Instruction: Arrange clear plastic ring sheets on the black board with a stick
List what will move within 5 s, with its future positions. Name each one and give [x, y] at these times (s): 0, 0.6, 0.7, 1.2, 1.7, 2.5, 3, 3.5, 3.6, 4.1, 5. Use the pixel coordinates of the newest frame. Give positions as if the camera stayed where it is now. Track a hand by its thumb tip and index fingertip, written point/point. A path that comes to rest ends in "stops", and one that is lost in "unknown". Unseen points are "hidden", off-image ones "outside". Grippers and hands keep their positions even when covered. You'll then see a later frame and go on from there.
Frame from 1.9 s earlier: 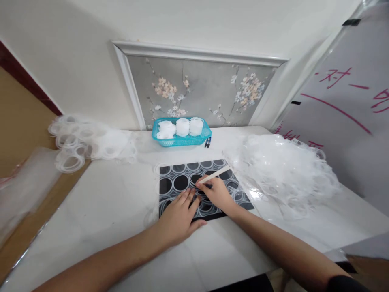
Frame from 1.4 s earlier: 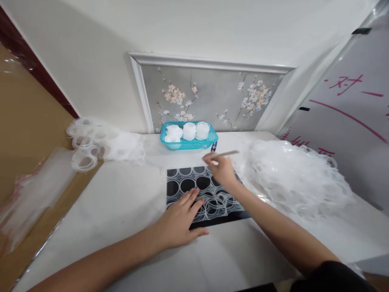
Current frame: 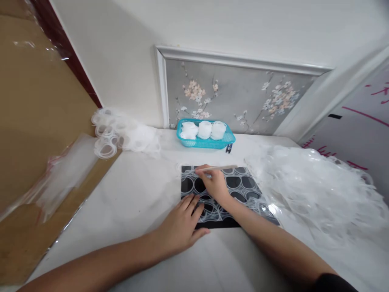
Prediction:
white stick tool: [216, 169] [221, 159] [219, 157] [215, 164] [206, 170] [200, 178] [200, 177] [201, 177] [202, 184] [232, 142] [271, 182]
bunch of clear plastic rings: hidden [198, 176] [200, 171] [204, 177] [200, 189] hidden hidden hidden hidden [202, 171] [223, 168]
left hand: [210, 232]/[204, 205] [210, 232]/[204, 205] [210, 229]/[204, 205] [196, 192]/[194, 192] [195, 179]/[195, 181] [205, 222]/[197, 203] [203, 224]/[194, 202] [203, 224]/[194, 203] [203, 225]/[194, 202] [198, 199]/[194, 191] [223, 153]/[218, 156]
right hand: [203, 167]/[199, 170] [201, 165]/[201, 167] [202, 164]/[202, 164] [204, 165]/[203, 166] [199, 183]/[198, 183] [187, 189]/[185, 189] [187, 189]/[184, 190] [188, 190]/[184, 192] [188, 193]/[183, 196] [207, 150]/[204, 152] [259, 238]/[245, 225]

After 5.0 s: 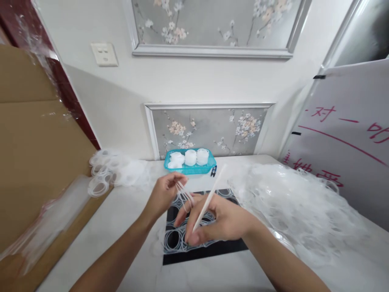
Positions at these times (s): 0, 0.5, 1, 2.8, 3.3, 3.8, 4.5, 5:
white stick tool: [208, 201] [226, 185] [219, 178] [227, 168] [243, 160] [218, 170] [239, 212] [243, 207]
bunch of clear plastic rings: [184, 195] [187, 204] [184, 190] [166, 159] [179, 158] [180, 158] [177, 158] [177, 158]
left hand: [189, 182]/[188, 185] [193, 212]/[196, 198] unknown
right hand: [193, 245]/[190, 238] [219, 228]/[215, 226] [210, 203]/[205, 201] [205, 186]/[203, 187] [217, 174]/[214, 174] [201, 183]/[202, 180] [223, 217]/[220, 220] unknown

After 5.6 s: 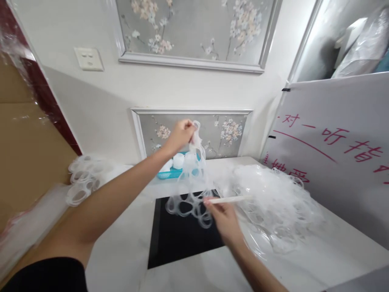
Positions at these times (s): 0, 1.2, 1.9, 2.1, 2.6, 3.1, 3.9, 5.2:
white stick tool: [227, 200] [187, 196] [178, 216] [178, 218] [180, 253] [200, 213] [196, 218] [210, 214]
clear plastic ring sheet: [191, 180] [186, 210] [190, 205] stops
left hand: [196, 128]/[194, 132] [157, 227]/[159, 223] [153, 270]/[164, 254] [153, 269]/[165, 251] [155, 267]/[166, 255] [170, 261]/[170, 252] [179, 265]/[180, 247] [197, 265]/[195, 239]
right hand: [205, 200]/[202, 201] [179, 203]/[179, 201] [162, 235]/[162, 237] [163, 236]/[162, 239] [164, 246]/[160, 250] [184, 214]/[182, 217] [180, 231]/[179, 236] [196, 225]/[194, 228]

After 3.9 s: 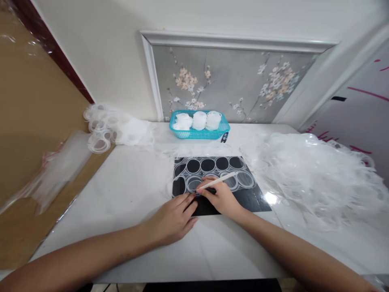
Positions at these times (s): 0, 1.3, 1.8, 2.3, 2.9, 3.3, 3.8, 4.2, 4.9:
white stick tool: [217, 180] [234, 178] [262, 170] [252, 174] [284, 155] [265, 172] [253, 188] [304, 131] [268, 171]
left hand: [197, 218]/[197, 202] [215, 220]/[214, 198] [219, 217]/[215, 200] [234, 214]/[229, 194] [235, 216]/[231, 195] [248, 206]/[243, 188] [246, 205]/[245, 187] [247, 203]/[243, 189] [247, 207]/[244, 190]
right hand: [199, 190]/[197, 193] [216, 186]/[213, 189] [242, 166]/[236, 168] [234, 179]/[231, 182] [264, 152]/[254, 153] [250, 175]/[246, 178] [249, 175]/[243, 177] [283, 143]/[284, 143] [248, 175]/[244, 177]

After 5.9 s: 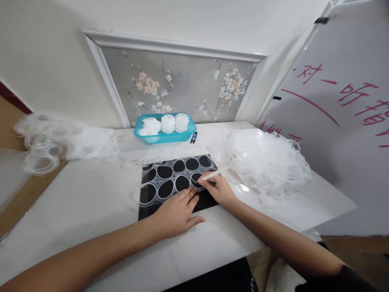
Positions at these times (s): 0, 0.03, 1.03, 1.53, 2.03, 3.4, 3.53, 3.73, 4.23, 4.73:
white stick tool: [217, 172] [217, 172] [239, 133] [210, 168] [202, 181] [204, 161] [216, 142] [207, 141] [214, 143] [209, 162]
small bunch of clear plastic rings: hidden hidden hidden hidden hidden hidden hidden [188, 161] [195, 163] [184, 175]
right hand: [199, 179]/[198, 182] [199, 180]/[198, 183] [220, 138]/[217, 143] [192, 175]/[191, 179] [186, 188]/[184, 192] [196, 163]/[192, 167] [198, 147]/[194, 152] [190, 147]/[190, 151] [193, 152]/[195, 153] [192, 170]/[193, 172]

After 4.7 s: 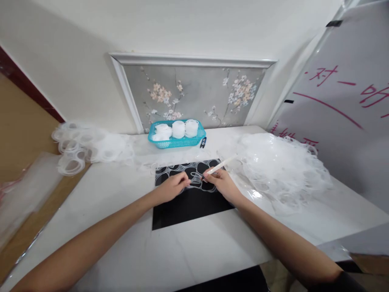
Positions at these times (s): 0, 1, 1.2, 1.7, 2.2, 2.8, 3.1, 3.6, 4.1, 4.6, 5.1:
white stick tool: [220, 165] [204, 169] [196, 176] [206, 173] [201, 184] [208, 153] [207, 145] [188, 193] [187, 193] [189, 207] [226, 125]
clear plastic ring sheet: [191, 171] [189, 176] [189, 176] [189, 176] [189, 176] [185, 177] [183, 178] [186, 179] stops
small bunch of clear plastic rings: [196, 178] [182, 192] [181, 199] hidden hidden hidden hidden hidden hidden [189, 199] [204, 143]
left hand: [191, 182]/[188, 186] [165, 181]/[157, 192] [168, 183]/[161, 192] [178, 212]/[183, 204] [182, 229]/[186, 216] [178, 231]/[184, 216] [179, 243]/[186, 222] [180, 253]/[181, 229] [179, 253]/[177, 230] [178, 252]/[174, 231] [176, 227]/[175, 213]
right hand: [204, 173]/[204, 176] [195, 171]/[191, 175] [188, 185]/[188, 188] [187, 187]/[187, 189] [184, 198]/[182, 199] [192, 167]/[189, 169] [189, 153]/[187, 155] [173, 201]/[170, 204] [171, 212]/[170, 213] [172, 217]/[168, 220] [199, 134]/[200, 134]

